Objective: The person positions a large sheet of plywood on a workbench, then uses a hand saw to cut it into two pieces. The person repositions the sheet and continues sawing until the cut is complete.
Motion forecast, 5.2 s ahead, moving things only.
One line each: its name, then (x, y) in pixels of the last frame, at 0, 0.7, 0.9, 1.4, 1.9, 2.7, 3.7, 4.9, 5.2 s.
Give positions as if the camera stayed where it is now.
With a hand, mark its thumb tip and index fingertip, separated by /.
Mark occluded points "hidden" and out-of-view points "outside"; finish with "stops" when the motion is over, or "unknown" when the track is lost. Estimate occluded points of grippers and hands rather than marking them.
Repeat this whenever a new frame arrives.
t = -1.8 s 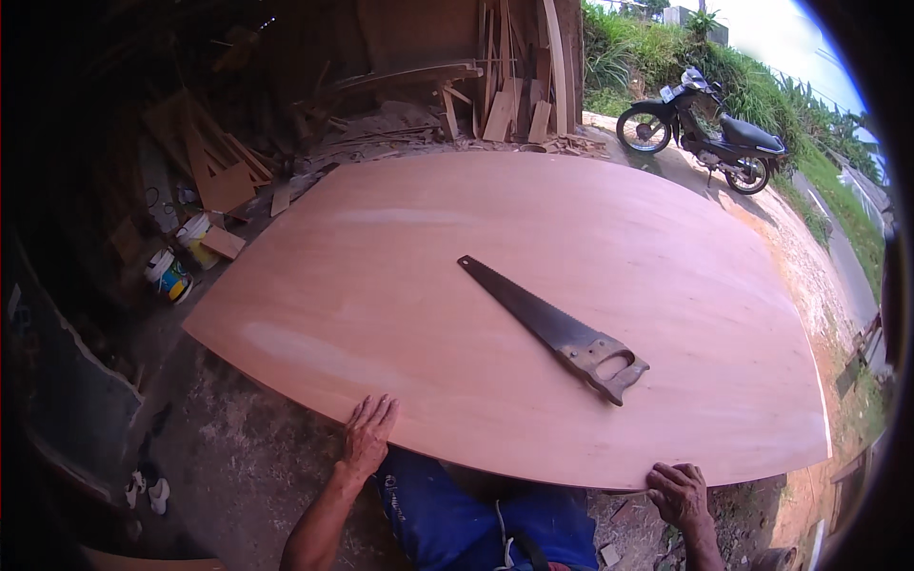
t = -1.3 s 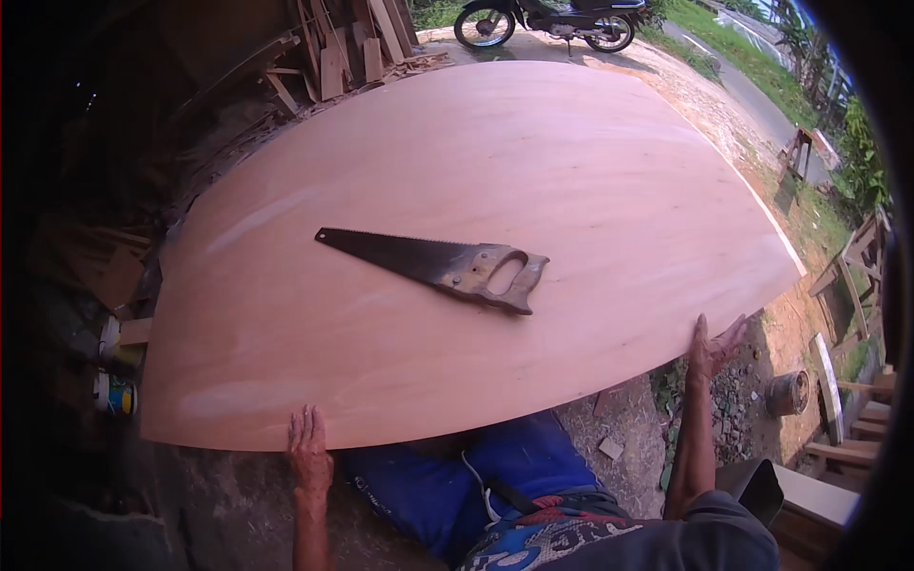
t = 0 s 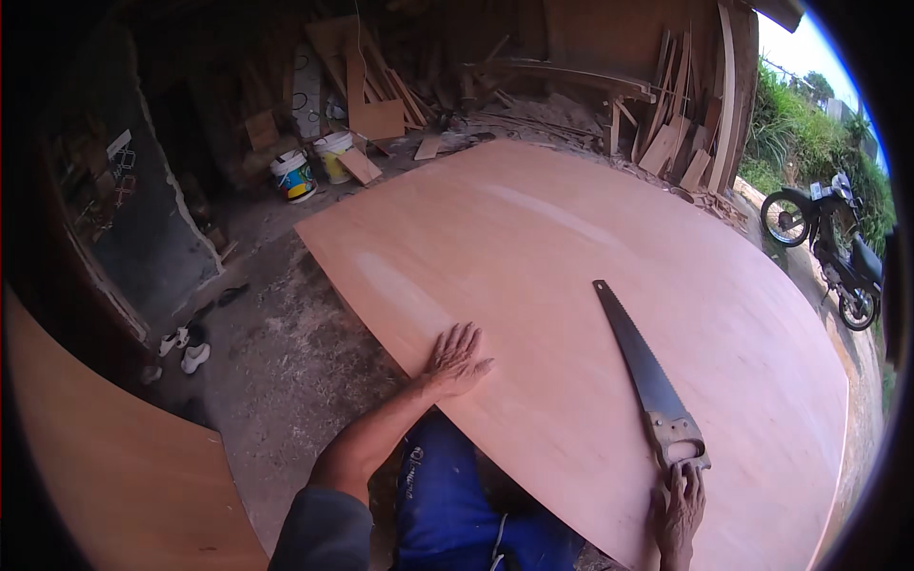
hand saw: (650, 378) (568, 259) (541, 235) (516, 234) (514, 244) (516, 251) (527, 205) (497, 149) (481, 149)
left hand: (490, 364)/(475, 330) (464, 319)/(447, 291) (464, 326)/(448, 297) (469, 339)/(450, 308) (473, 343)/(454, 314) (472, 322)/(454, 308) (496, 230)/(476, 215) stops
right hand: (659, 497)/(679, 467) (600, 318)/(589, 291) (573, 289)/(559, 263) (559, 280)/(555, 257) (564, 284)/(561, 264) (571, 296)/(564, 274) (558, 253)/(548, 229) (520, 174)/(523, 170) (497, 170)/(499, 165)

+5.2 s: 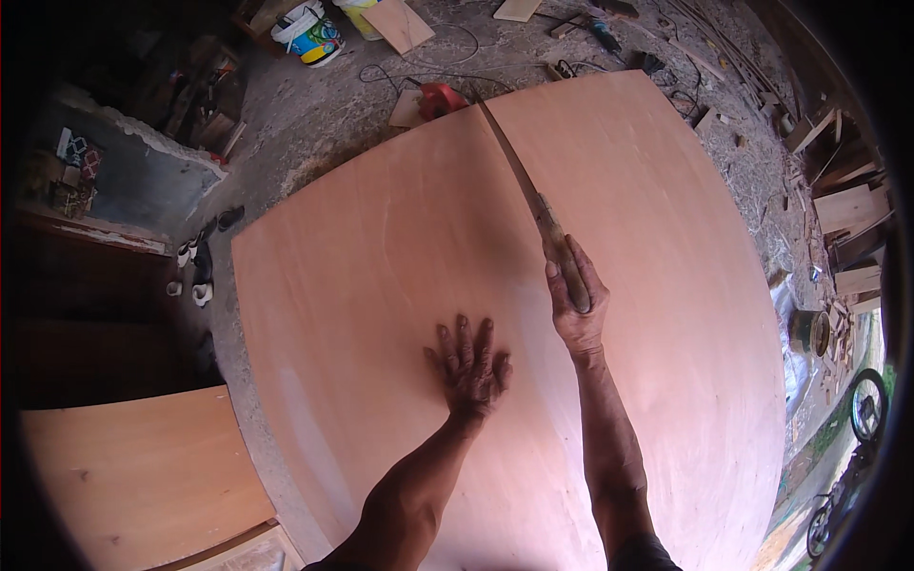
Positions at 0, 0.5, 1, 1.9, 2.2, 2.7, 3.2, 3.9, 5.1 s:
hand saw: (536, 204) (523, 185) (517, 180) (520, 184) (517, 184) (525, 191) (510, 166) (515, 146) (533, 225)
right hand: (552, 266)/(570, 238) (541, 243)/(559, 216) (538, 239)/(553, 214) (538, 231)/(555, 201) (535, 235)/(554, 203) (547, 255)/(566, 224) (524, 205)/(541, 179) (529, 186)/(543, 159) (562, 290)/(573, 253)

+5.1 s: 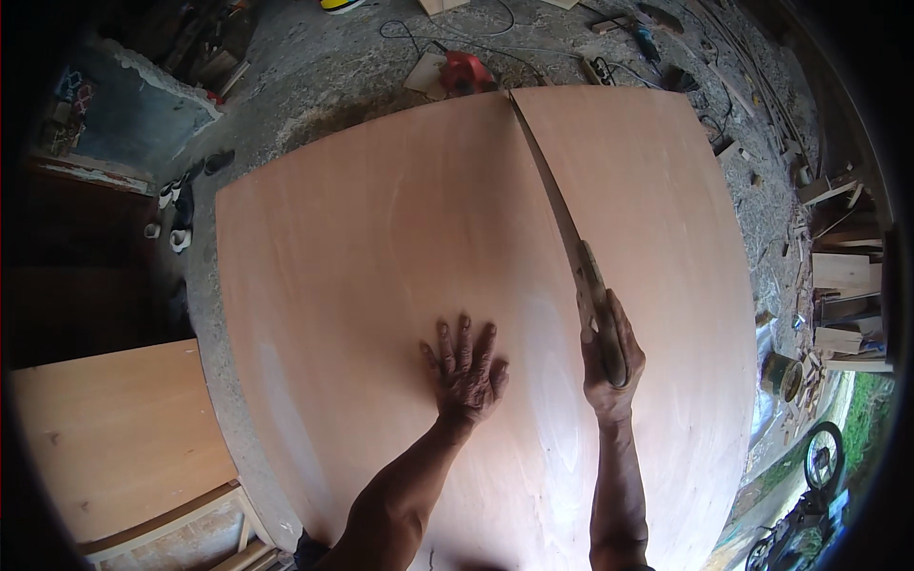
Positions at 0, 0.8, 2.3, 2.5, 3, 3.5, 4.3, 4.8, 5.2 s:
hand saw: (571, 240) (574, 176) (574, 229) (588, 276) (560, 400) (556, 393) (577, 408) stops
large plywood sheet: (497, 350) (497, 350) (497, 350) (497, 350) (497, 350) (497, 350) (433, 397) (464, 387) (486, 378)
right hand: (587, 314)/(607, 279) (587, 246)/(606, 219) (594, 303)/(617, 274) (586, 391)/(615, 360) (501, 514)/(493, 504) (472, 497)/(481, 485) (502, 489)/(511, 473) (507, 492)/(516, 477) (494, 492)/(503, 478)

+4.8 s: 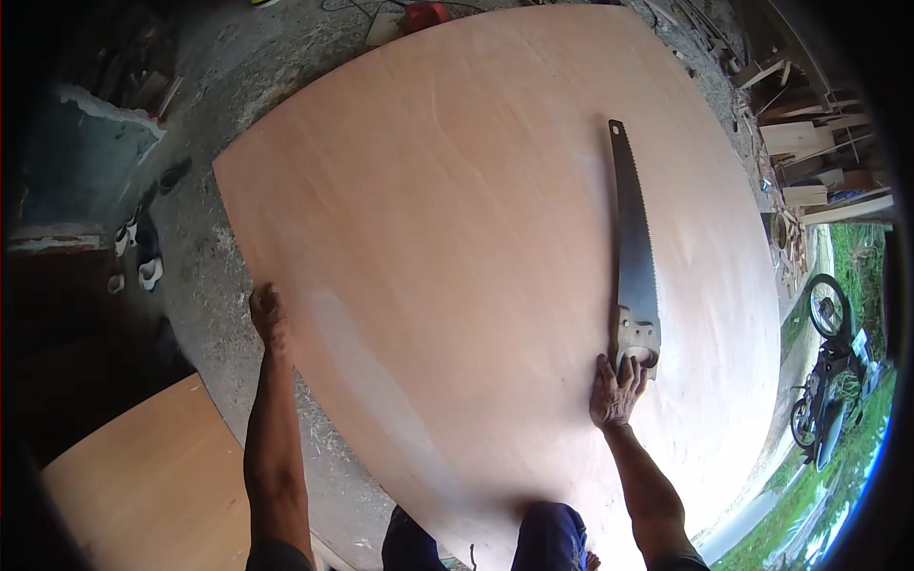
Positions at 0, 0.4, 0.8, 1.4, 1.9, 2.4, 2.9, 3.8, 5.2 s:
large plywood sheet: (528, 285) (540, 277) (532, 278) (522, 281) (498, 287) (475, 305) (544, 324) (553, 427) (518, 463)
left hand: (280, 281)/(276, 280) (276, 295)/(269, 295) (278, 294)/(268, 287) (293, 295)/(258, 288) (295, 298)/(267, 285) (302, 297)/(271, 280) (289, 285)/(270, 269) (277, 258)/(267, 248) (247, 237)/(243, 223)
right hand: (603, 379)/(607, 358) (589, 387)/(594, 366) (605, 385)/(606, 363) (610, 382)/(612, 361) (617, 380)/(616, 360) (621, 377)/(624, 356) (601, 397)/(613, 364) (474, 568)/(468, 568) outside

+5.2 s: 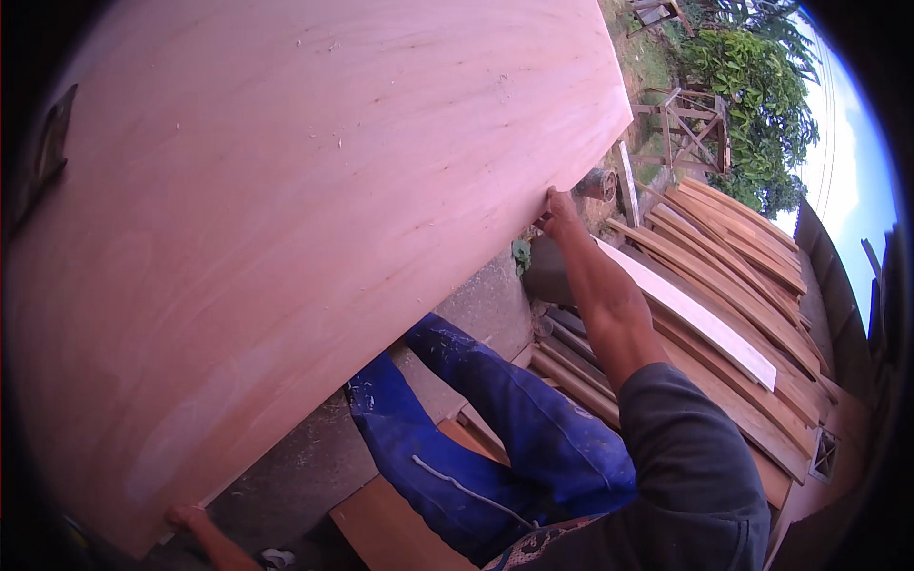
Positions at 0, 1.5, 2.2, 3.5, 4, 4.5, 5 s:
large plywood sheet: (293, 200) (212, 225) (263, 159) (91, 190) stops
left hand: (185, 512)/(178, 518) (170, 498)/(166, 499) (168, 510)/(171, 516) (145, 459)/(144, 484) (73, 283)/(60, 328) (50, 239)/(47, 286) (52, 244)/(47, 293)
right hand: (547, 186)/(545, 188) (380, 129)/(362, 96) (371, 142)/(383, 99) (187, 267)/(151, 251) (186, 272)/(152, 266) unknown

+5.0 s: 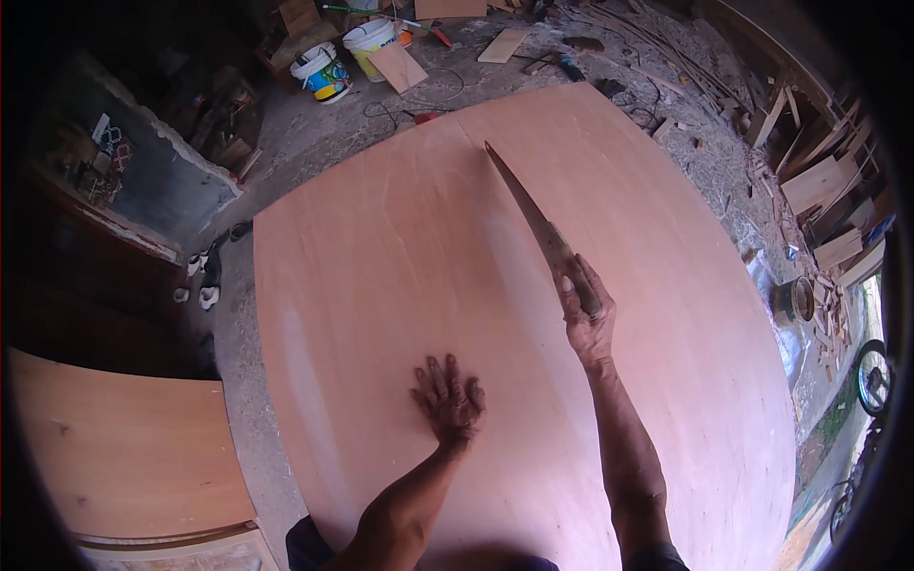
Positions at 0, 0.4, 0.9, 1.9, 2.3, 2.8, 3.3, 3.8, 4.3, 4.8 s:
hand saw: (546, 233) (532, 216) (516, 183) (522, 173) (524, 179) (529, 177) (530, 182) (540, 194) (547, 202) (551, 209)
right hand: (561, 284)/(576, 261) (553, 255)/(563, 235) (523, 213)/(532, 195) (527, 205)/(534, 188) (538, 218)/(546, 198) (537, 213)/(544, 193) (545, 221)/(554, 201) (555, 235)/(561, 216) (561, 250)/(571, 227) (565, 259)/(575, 237)

